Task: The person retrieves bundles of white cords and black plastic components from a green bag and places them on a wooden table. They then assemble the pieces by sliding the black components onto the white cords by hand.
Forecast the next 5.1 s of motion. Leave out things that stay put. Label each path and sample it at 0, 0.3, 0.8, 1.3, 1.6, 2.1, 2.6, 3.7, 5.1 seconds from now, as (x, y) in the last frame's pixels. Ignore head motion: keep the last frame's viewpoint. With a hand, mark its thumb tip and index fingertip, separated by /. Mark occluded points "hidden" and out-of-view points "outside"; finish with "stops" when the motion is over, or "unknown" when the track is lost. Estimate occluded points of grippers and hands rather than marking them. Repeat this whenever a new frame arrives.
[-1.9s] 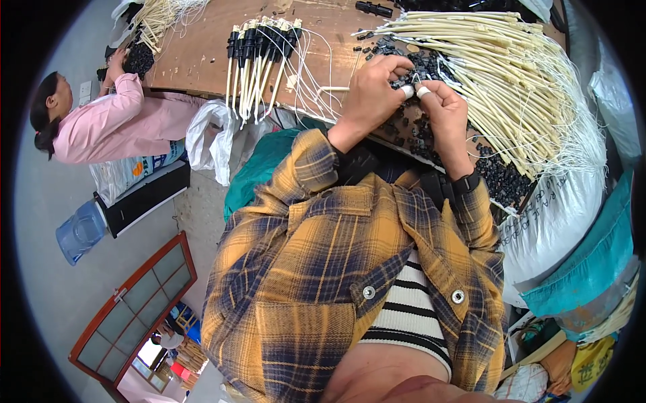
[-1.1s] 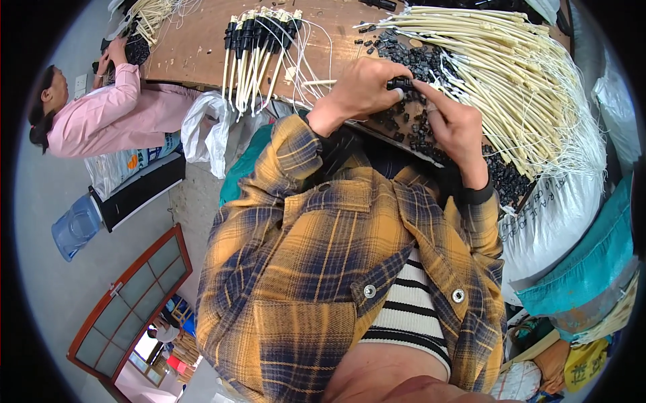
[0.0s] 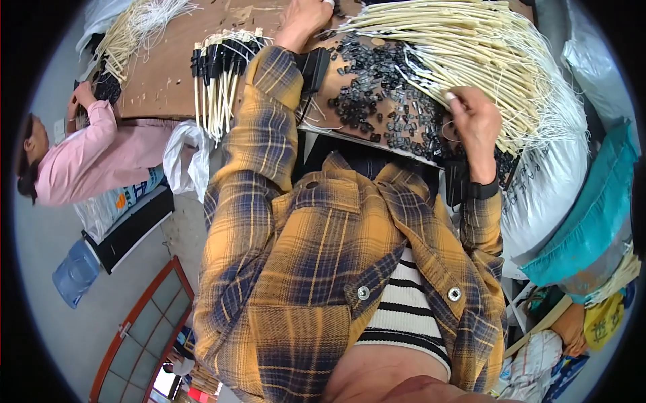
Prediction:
cream tube with white cord: hidden (472, 96) (399, 66) (387, 95) (401, 98) (344, 52) (380, 54) (337, 87) (350, 91)
black plastic sleeve: (333, 5) (317, 16) (353, 60) (358, 81) (376, 99) (328, 61) (367, 62) (368, 85) (388, 90)
left hand: (332, 1)/outside (325, 22)/(324, 8) (350, 71)/(370, 53) (343, 80)/(367, 72) (377, 100)/(393, 84) (345, 73)/(352, 64) (373, 74)/(376, 70) (367, 85)/(373, 80) (384, 86)/(396, 70)
right hand: (449, 97)/(451, 92) (474, 95)/(478, 92) (432, 94)/(424, 76) (407, 101)/(397, 79) (414, 80)/(422, 76) (433, 81)/(441, 76) (389, 96)/(395, 90) (378, 95)/(379, 86) (412, 83)/(406, 77)

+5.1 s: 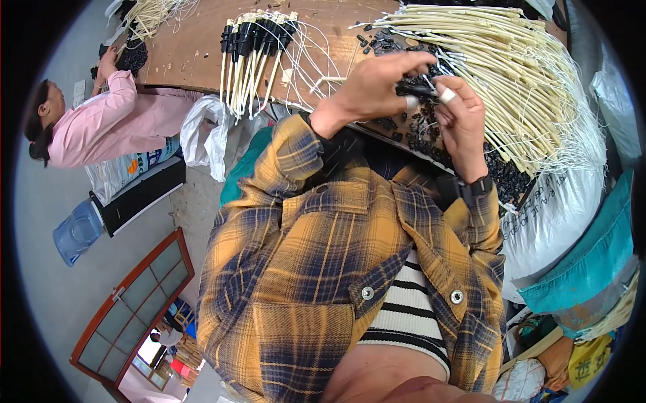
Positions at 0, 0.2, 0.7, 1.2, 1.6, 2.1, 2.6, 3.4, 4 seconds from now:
cream tube with white cord: (373, 86) (367, 83) (336, 80) (297, 42) hidden hidden hidden hidden hidden
black plastic sleeve: (412, 90) (408, 84) (394, 84) (304, 37) hidden hidden hidden hidden hidden
cream tube with white cord: hidden hidden hidden hidden hidden (503, 115) (470, 97) (423, 83) (403, 67)
black plastic sleeve: hidden hidden hidden hidden hidden outside (372, 51) (395, 79) (381, 69)
left hand: (409, 85)/(423, 70) (403, 94)/(418, 78) (386, 84)/(399, 74) (301, 41)/(299, 36) outside outside (369, 60)/(388, 46) (385, 83)/(411, 77) (373, 77)/(389, 61)
right hand: (437, 86)/(431, 79) (436, 97)/(429, 79) (410, 99)/(407, 80) (418, 67)/(417, 51) (402, 115)/(397, 99) (506, 114)/(506, 109) (484, 107)/(484, 99) (449, 90)/(450, 74) (414, 96)/(414, 87)

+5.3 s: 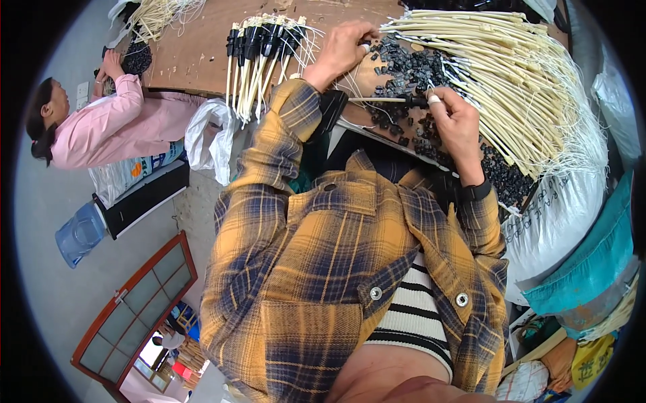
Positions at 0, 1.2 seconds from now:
cream tube with white cord: (386, 100) (369, 90)
black plastic sleeve: (416, 101) (409, 84)
left hand: (365, 43)/(376, 32) (414, 83)/(423, 68)

